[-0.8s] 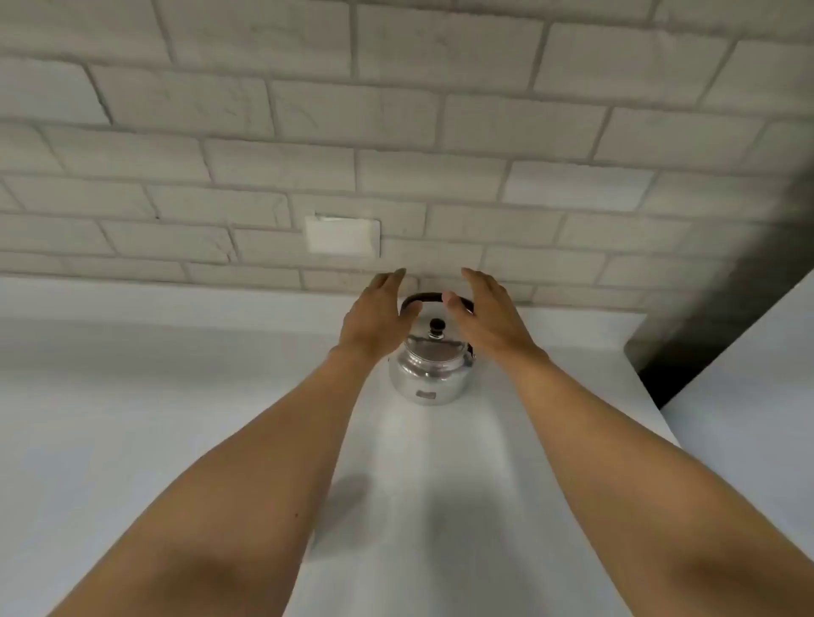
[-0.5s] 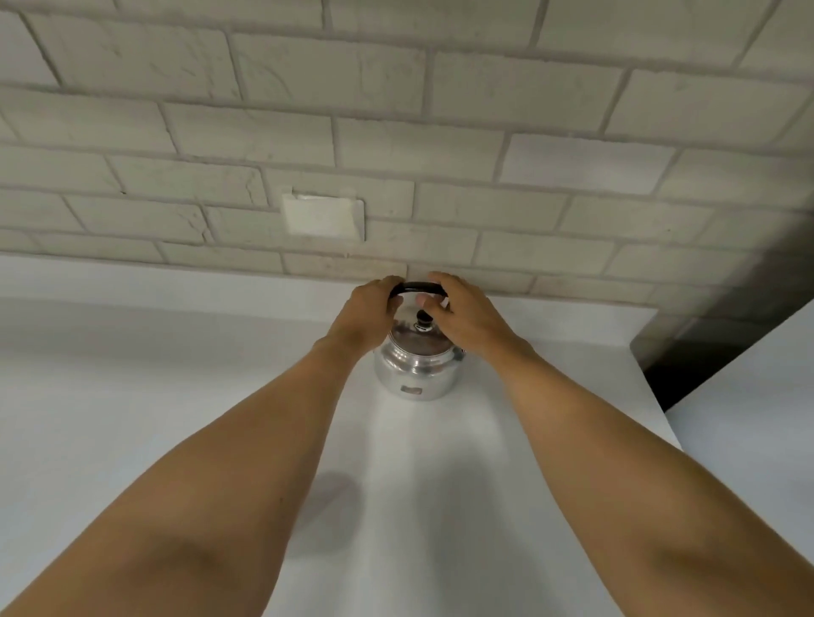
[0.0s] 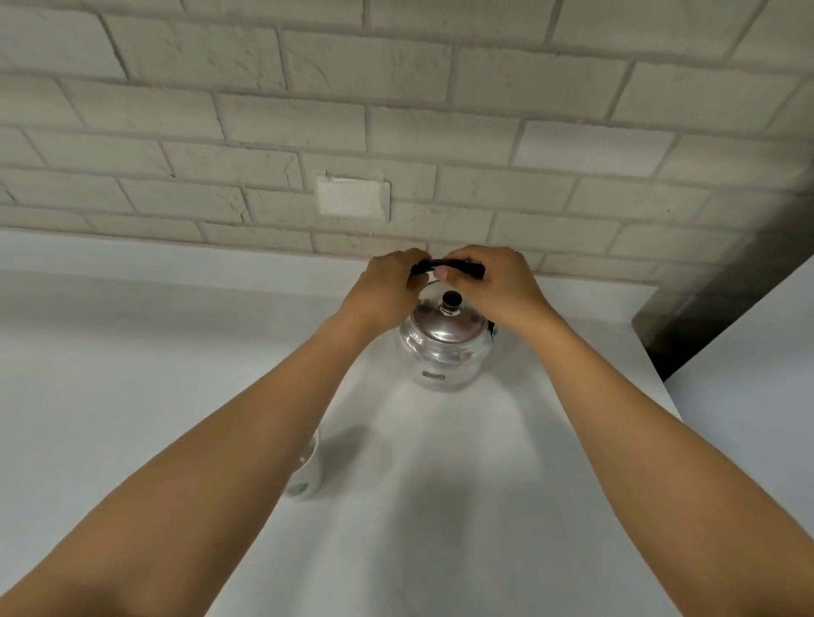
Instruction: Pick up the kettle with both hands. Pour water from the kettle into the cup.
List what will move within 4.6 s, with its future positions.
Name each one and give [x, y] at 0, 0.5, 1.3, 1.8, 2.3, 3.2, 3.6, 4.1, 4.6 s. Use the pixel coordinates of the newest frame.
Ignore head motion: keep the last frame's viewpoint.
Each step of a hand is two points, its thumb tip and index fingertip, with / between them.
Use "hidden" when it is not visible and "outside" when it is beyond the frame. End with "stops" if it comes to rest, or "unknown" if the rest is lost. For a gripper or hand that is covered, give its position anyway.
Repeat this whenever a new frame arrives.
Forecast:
silver kettle with black handle: [446, 337] [433, 424] [398, 472] [392, 476] [388, 467] [394, 459] [392, 459] [387, 456] [381, 449]
left hand: [421, 273]/[425, 260] [452, 450]/[421, 359] [430, 457]/[388, 380] [413, 457]/[383, 388] [408, 443]/[378, 380] [399, 431]/[375, 377] [394, 431]/[375, 377] [388, 428]/[368, 374] [383, 426]/[368, 374]
right hand: [440, 268]/[438, 264] [427, 333]/[426, 319] [339, 376]/[339, 344] [290, 393]/[288, 359] [263, 388]/[259, 357] [254, 384]/[260, 356] [252, 383]/[260, 356] [249, 383]/[255, 356] [249, 375]/[266, 355]

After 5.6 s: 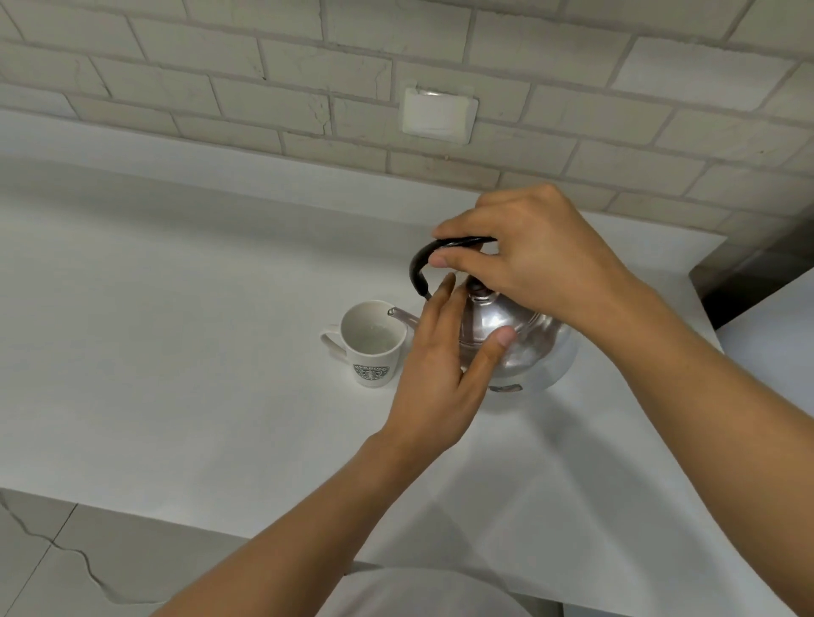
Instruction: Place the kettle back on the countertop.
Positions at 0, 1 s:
silver kettle with black handle: [501, 329] [505, 267]
left hand: [507, 321]/[488, 281] [473, 205]/[474, 200]
right hand: [434, 247]/[430, 221] [560, 231]/[553, 214]

